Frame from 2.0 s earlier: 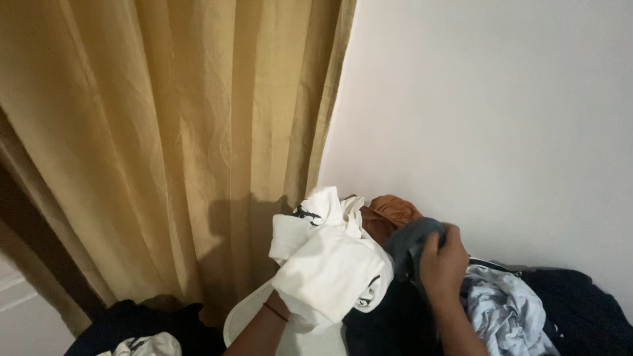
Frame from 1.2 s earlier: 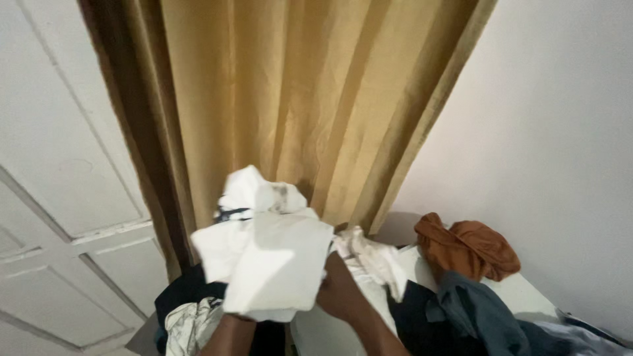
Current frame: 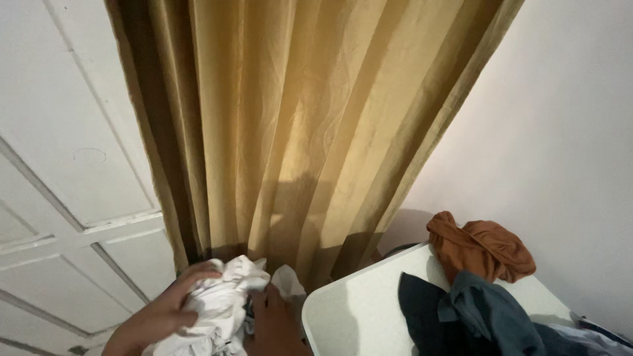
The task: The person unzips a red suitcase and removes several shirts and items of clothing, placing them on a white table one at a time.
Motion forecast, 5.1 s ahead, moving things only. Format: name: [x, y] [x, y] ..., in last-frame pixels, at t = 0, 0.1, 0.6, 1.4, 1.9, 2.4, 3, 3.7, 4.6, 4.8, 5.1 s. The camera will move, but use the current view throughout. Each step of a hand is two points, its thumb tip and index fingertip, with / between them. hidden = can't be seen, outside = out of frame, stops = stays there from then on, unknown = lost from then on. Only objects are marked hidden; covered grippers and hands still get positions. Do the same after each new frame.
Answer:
white shirt with dark print: [218, 305] [213, 306] [214, 311] [190, 334] [187, 339] [192, 329] outside stops
rust-orange garment: [481, 249] [481, 249] [481, 249] [481, 249] [481, 249] [481, 249] [481, 249] [488, 254] [244, 274] [244, 298] [230, 300]
left hand: [195, 319]/[217, 276] [204, 298]/[210, 270] [220, 311]/[215, 271] [215, 301]/[219, 284] [211, 297]/[216, 285] [216, 292]/[218, 282] [266, 260]/[269, 250] [443, 287]/[450, 261] [243, 301]/[239, 257] [211, 343]/[214, 289] [227, 279]/[213, 278]
right hand: [245, 339]/[252, 292] [246, 345]/[257, 294] [232, 345]/[251, 276] outside/[228, 294] [221, 354]/[232, 289] outside/[231, 285] [367, 236]/[385, 210] [495, 272]/[514, 255] [252, 289]/[254, 259] [212, 350]/[230, 300] [212, 354]/[233, 293]

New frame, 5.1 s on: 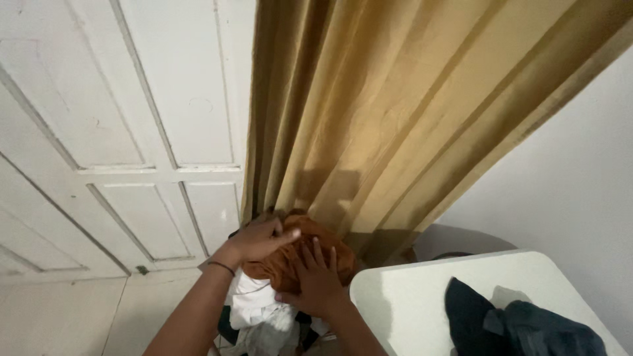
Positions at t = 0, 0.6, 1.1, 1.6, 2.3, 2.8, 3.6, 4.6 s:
rust-orange garment: [300, 255] [405, 246] [405, 246] [405, 246] [405, 246] [405, 246] hidden hidden
gray-teal garment: [546, 329] [546, 329] outside outside outside outside [586, 292] [564, 283]
black garment: [472, 320] [472, 320] outside outside outside outside [522, 350] [503, 323]
pale blue shirt: outside outside outside outside outside outside outside [614, 307]
left hand: [297, 236]/[280, 233] [384, 240]/[379, 219] outside/[569, 325] outside outside outside outside/[620, 301] outside
right hand: [275, 299]/[296, 251] [434, 282]/[456, 251] outside outside outside outside outside outside

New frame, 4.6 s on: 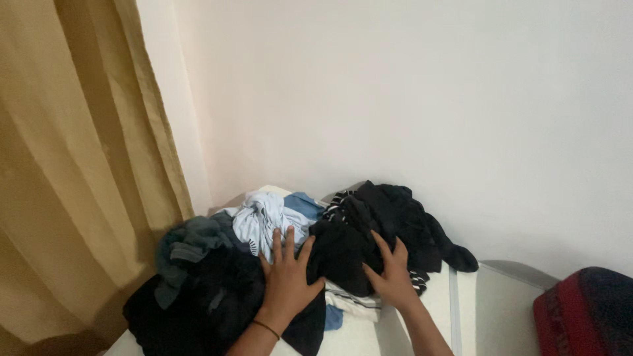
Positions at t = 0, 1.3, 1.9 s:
black garment with white-striped trim: [381, 232] [385, 236] [411, 247]
left hand: [323, 281]/[313, 232] [380, 305]/[381, 257] [406, 280]/[391, 256]
right hand: [364, 267]/[375, 232] [393, 232]/[412, 223] [473, 285]/[480, 300]

